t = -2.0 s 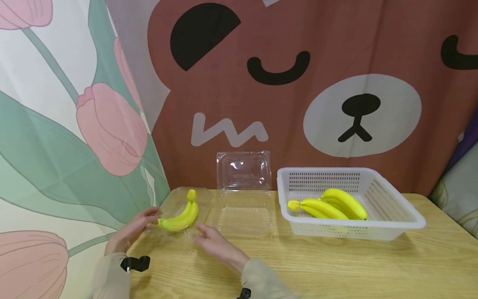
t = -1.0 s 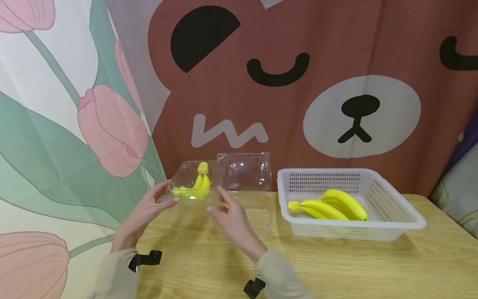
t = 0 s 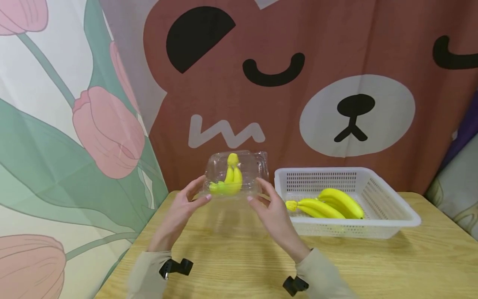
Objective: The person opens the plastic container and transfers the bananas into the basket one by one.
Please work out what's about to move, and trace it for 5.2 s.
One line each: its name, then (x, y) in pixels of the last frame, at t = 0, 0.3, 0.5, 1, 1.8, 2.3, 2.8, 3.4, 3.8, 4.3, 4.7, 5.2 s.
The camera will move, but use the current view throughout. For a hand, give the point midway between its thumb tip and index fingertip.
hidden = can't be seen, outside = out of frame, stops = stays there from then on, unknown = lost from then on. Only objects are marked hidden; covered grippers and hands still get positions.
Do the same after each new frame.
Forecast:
clear plastic clamshell container: (230, 177) (245, 177) (253, 176) (272, 177) (300, 187) (300, 187) (303, 190) (307, 202) (311, 215) (316, 234) (325, 254) (328, 266)
yellow banana bunch: (231, 180) (246, 180) (254, 179) (270, 178) (294, 182) (296, 183) (299, 186) (297, 199) (299, 211) (305, 227) (316, 246) (323, 267)
left hand: (210, 185) (224, 188) (233, 187) (251, 186) (275, 194) unknown
right hand: (253, 187) (269, 188) (278, 188) (299, 189) (330, 196) (332, 197) (337, 201) (343, 217) (350, 230) (360, 237) (364, 238) (363, 248)

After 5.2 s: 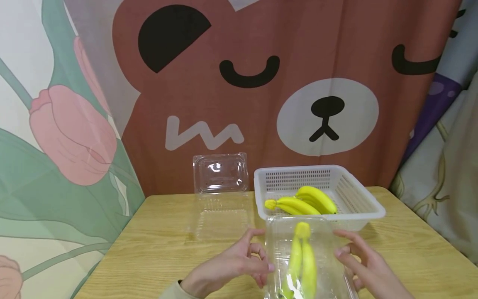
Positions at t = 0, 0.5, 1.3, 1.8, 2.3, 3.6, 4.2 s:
left hand: (271, 248) (270, 254) (271, 257) (267, 256) (270, 259) unknown
right hand: (337, 241) (332, 251) (332, 256) unknown

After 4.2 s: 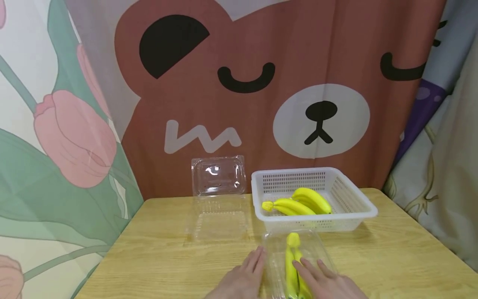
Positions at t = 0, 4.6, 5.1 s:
clear plastic clamshell container: (299, 266) (318, 270) (320, 268)
left hand: (274, 275) (277, 271) (276, 264)

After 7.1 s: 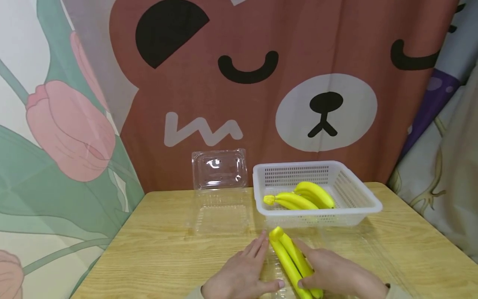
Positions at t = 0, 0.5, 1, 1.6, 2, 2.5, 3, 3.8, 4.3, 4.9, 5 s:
yellow banana bunch: (294, 262) (298, 256) (300, 246) (292, 233) (291, 223) (291, 220) (295, 205) (293, 183) stops
right hand: (296, 264) (301, 255) (302, 245) (294, 232) (295, 223) (296, 218) (302, 204) (303, 184) (304, 177) (301, 180) (301, 181)

